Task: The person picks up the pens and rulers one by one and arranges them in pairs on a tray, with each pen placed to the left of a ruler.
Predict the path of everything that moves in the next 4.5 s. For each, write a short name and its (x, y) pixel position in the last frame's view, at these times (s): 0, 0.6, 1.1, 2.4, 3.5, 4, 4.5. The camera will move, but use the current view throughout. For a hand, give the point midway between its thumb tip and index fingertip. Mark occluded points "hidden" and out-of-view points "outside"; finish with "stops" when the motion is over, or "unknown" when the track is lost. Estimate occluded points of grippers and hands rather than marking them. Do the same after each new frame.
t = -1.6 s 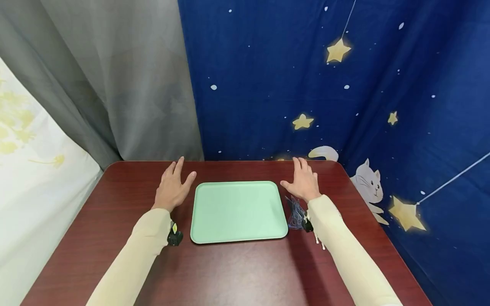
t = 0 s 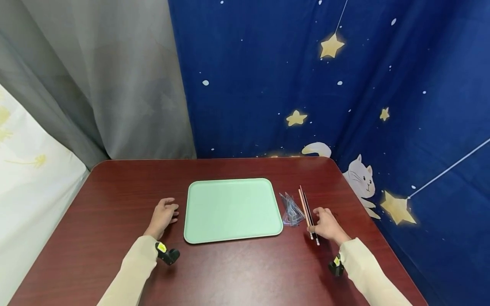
black pencil: (310, 216) (309, 214) (309, 213) (310, 213) (306, 214) (295, 218) (284, 217)
left hand: (170, 203) (179, 210) stops
right hand: (308, 222) (311, 234) (309, 234) (315, 229) (308, 233) (297, 235) (285, 235)

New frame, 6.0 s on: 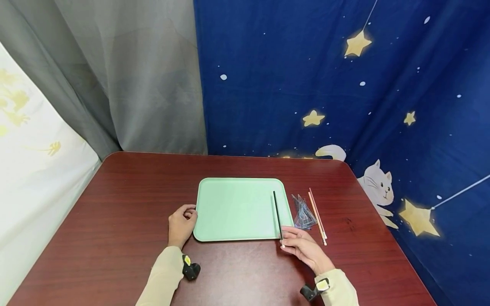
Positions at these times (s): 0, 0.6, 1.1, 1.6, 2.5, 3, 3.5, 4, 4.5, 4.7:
black pencil: (278, 218) (266, 216) (255, 214) (248, 213) (230, 212) (223, 212) (214, 210) (207, 209) stops
right hand: (277, 236) (264, 233) (254, 231) (246, 231) (227, 230) (218, 229) (207, 226) (200, 226) stops

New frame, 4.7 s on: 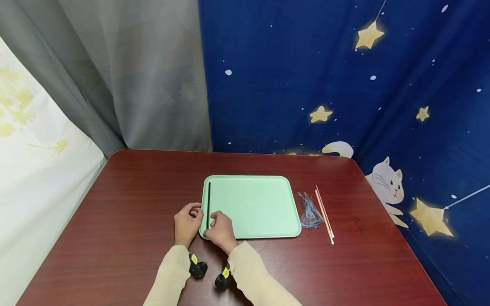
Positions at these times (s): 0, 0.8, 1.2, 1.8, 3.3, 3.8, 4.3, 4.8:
right hand: (204, 225) (203, 227) (204, 229) (209, 229) (235, 226) (248, 225) (262, 224) (275, 224)

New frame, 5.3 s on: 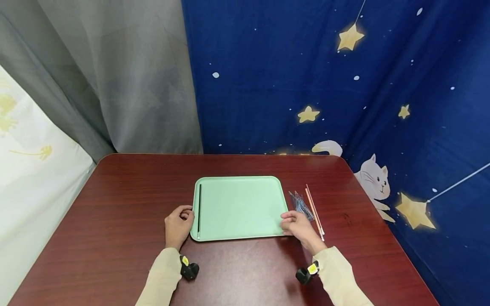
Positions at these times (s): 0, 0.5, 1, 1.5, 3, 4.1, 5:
clear triangle ruler: (302, 208) (302, 208) (302, 208) (298, 208) (298, 210) (298, 217) (289, 213)
right hand: (277, 222) (286, 222) (293, 218) (295, 214) (300, 216) (302, 219) (294, 215)

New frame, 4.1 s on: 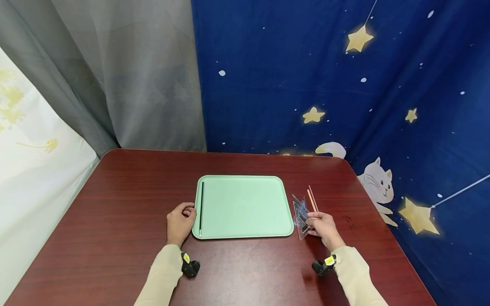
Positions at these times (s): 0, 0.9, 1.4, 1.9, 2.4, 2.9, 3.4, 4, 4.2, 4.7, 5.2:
clear triangle ruler: (302, 219) (293, 215) (284, 217) (278, 217) (272, 217) (267, 216) (262, 216) (253, 215) (250, 215) (243, 215) (236, 215)
right hand: (304, 220) (296, 216) (290, 217) (284, 218) (278, 218) (271, 218) (265, 219) (256, 219) (253, 219) (245, 219) (237, 217)

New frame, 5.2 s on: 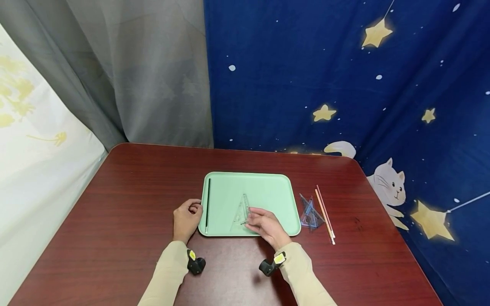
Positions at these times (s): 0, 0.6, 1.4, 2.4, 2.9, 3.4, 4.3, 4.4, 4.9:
clear triangle ruler: (243, 213) (234, 213) (223, 212) (218, 209) stops
right hand: (244, 216) (236, 214) (225, 213) (220, 212) (221, 213) (224, 214) (240, 215) (243, 215) (259, 216)

